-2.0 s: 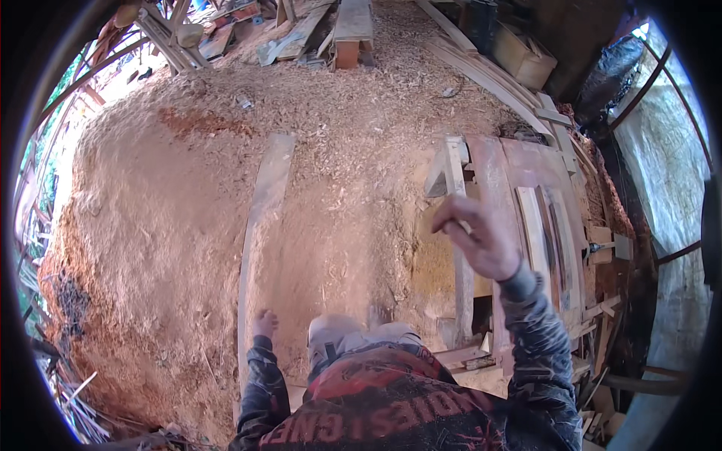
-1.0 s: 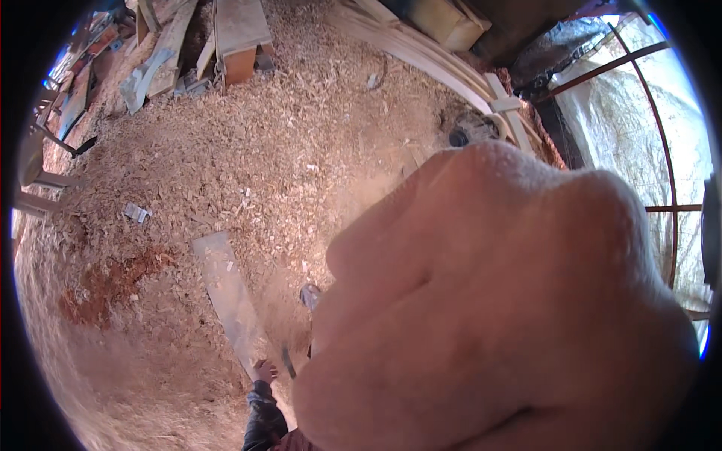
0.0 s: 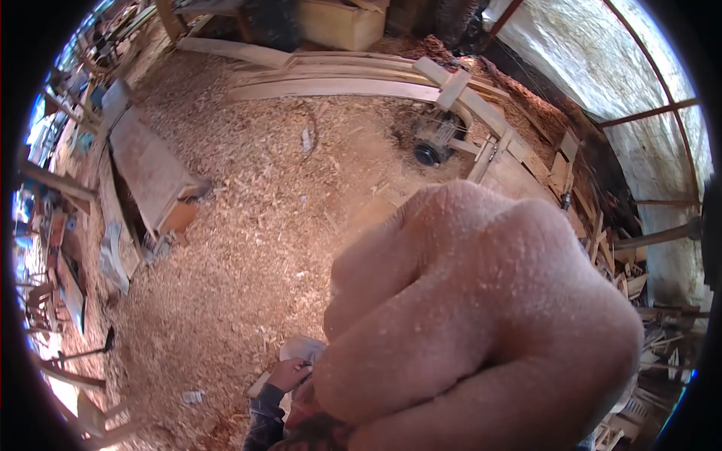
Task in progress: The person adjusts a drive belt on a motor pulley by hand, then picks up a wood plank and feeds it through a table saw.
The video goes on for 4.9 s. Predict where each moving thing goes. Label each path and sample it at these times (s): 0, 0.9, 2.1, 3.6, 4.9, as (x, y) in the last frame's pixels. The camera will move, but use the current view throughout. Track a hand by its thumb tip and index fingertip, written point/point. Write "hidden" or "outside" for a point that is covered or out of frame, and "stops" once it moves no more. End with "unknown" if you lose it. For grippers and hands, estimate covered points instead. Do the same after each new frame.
left hand: (311, 367)/(309, 363) (104, 295)/(129, 316) (92, 124)/(90, 149) (81, 129)/(82, 135) (276, 142)/(278, 141)
right hand: (423, 446)/(454, 349) (353, 274)/(362, 280) (272, 273)/(284, 283) (289, 291)/(297, 301) (327, 245)/(329, 255)

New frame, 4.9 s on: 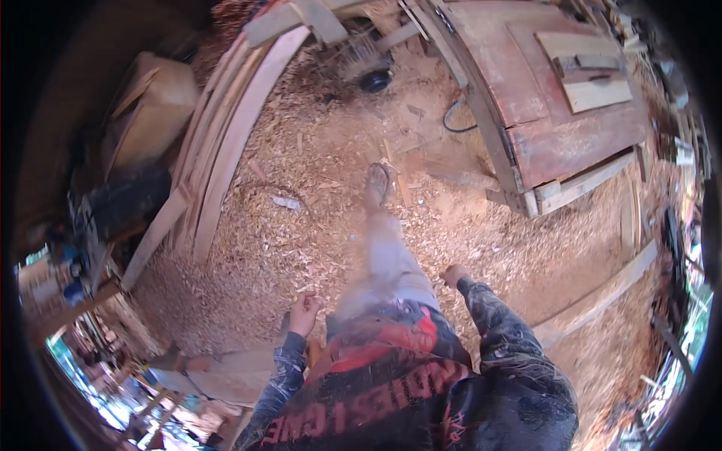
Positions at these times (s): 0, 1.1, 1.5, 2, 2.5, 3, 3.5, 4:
small orange-tan wood block: (404, 189) (390, 166) (409, 95) (407, 91) (401, 89) stops
left hand: (317, 304)/(314, 297) (295, 202)/(287, 191) (296, 187)/(286, 183) (300, 190)/(292, 190) stops
right hand: (437, 277)/(445, 278) (391, 178)/(394, 172) (408, 94)/(414, 96) (405, 86)/(410, 90) (398, 86)/(403, 89) (395, 82)/(402, 89) (397, 86)/(402, 89) (393, 81)/(398, 88)

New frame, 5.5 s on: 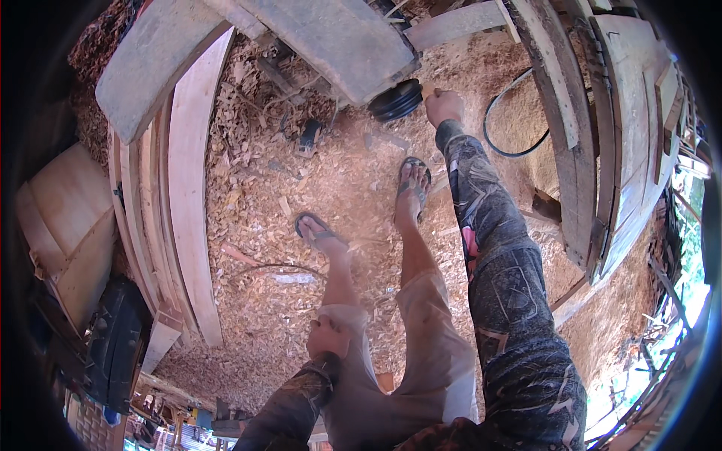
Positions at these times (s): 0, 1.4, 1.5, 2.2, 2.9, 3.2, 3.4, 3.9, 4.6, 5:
small orange-tan wood block: (429, 90) (411, 90) (404, 90) (425, 90) (435, 97) (459, 217) (447, 309) (436, 335) (582, 258) (593, 240)
left hand: (342, 326)/(328, 322) (341, 330)/(325, 323) (341, 329)/(325, 323) (341, 327)/(328, 321) (339, 323)/(323, 316) (367, 317)/(347, 302) (314, 307)/(300, 295) (184, 219)/(178, 209) (604, 252)/(586, 230) (430, 218)/(396, 200)
right hand: (429, 94)/(434, 93) (410, 98)/(413, 102) (413, 97)/(416, 101) (425, 95)/(427, 97) (433, 107)/(435, 103) (484, 254)/(487, 248) (438, 323)/(441, 322) (431, 349)/(429, 351) (575, 280)/(566, 278) (587, 255)/(576, 259)

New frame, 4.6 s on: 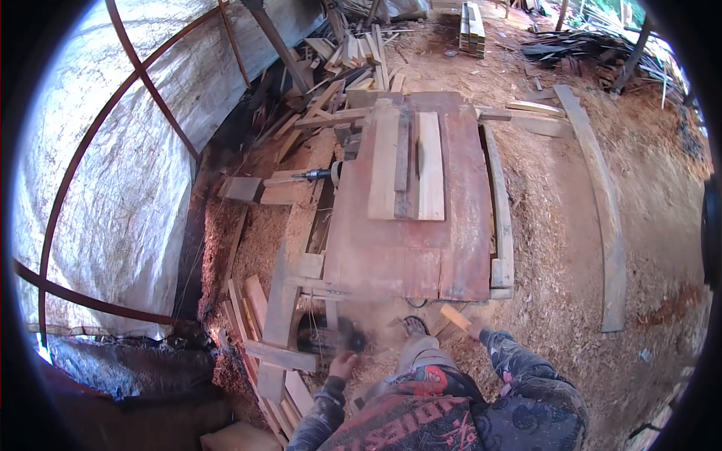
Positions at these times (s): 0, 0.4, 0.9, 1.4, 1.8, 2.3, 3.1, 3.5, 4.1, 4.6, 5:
small orange-tan wood block: (456, 317) (456, 300) (428, 290) (433, 289) (455, 217) (434, 186) stops
left hand: (355, 358)/(354, 356) (334, 382)/(333, 383) (357, 384)/(357, 383) (350, 372)/(348, 371) (344, 381)/(343, 382) (342, 388)/(341, 389) (349, 390)/(348, 389) stops
right hand: (464, 328)/(464, 331) (460, 310)/(461, 317) (440, 295)/(445, 298) (444, 296)/(449, 294) (461, 230)/(464, 230) (442, 197)/(444, 193) (437, 194)/(439, 188) stops

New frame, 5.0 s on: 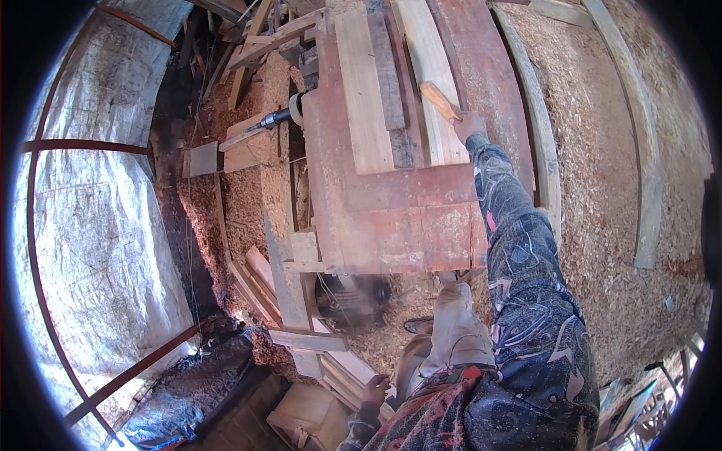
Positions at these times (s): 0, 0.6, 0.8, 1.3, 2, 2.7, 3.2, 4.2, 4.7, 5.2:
right hand: (451, 119)/(451, 106) (451, 120)/(451, 109) (451, 119)/(452, 108) (451, 120)/(451, 107) (451, 119)/(453, 110) (452, 119)/(450, 105) (452, 119)/(451, 106) (453, 119)/(454, 110) (434, 122)/(442, 115) (429, 120)/(439, 109)

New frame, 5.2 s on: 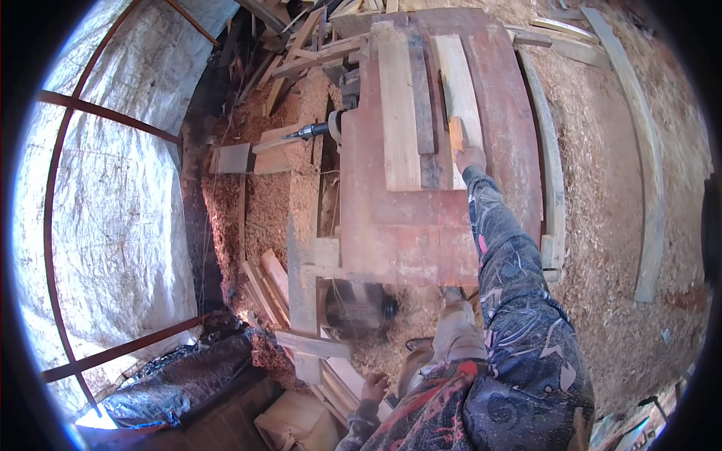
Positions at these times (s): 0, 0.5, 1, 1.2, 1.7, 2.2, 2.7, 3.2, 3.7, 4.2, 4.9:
small orange-tan wood block: (456, 135) (452, 208) (445, 305) (406, 311) hidden hidden hidden hidden hidden hidden hidden
black rubber drive belt: hidden hidden (440, 267) (440, 267) (440, 267) (403, 298) (387, 310) (383, 287) (390, 298) (387, 301) (371, 243)
left hand: (384, 378)/(384, 375) (385, 381)/(385, 377) (405, 387)/(405, 384) (398, 397)/(398, 395) (417, 386)/(414, 379) (414, 380)/(413, 376) (390, 331)/(386, 322) (384, 294)/(387, 299) (387, 322)/(387, 331) (389, 336)/(391, 341) (392, 308)/(396, 313)
right hand: (452, 150)/(461, 141) (450, 232)/(449, 224) (447, 318)/(451, 316) (435, 332)/(441, 327) (454, 280)/(457, 279) (401, 306)/(404, 304) (394, 321)/(399, 317) (342, 248)/(341, 246) (381, 212)/(383, 206) (394, 205)/(400, 197) (349, 165)/(346, 158)

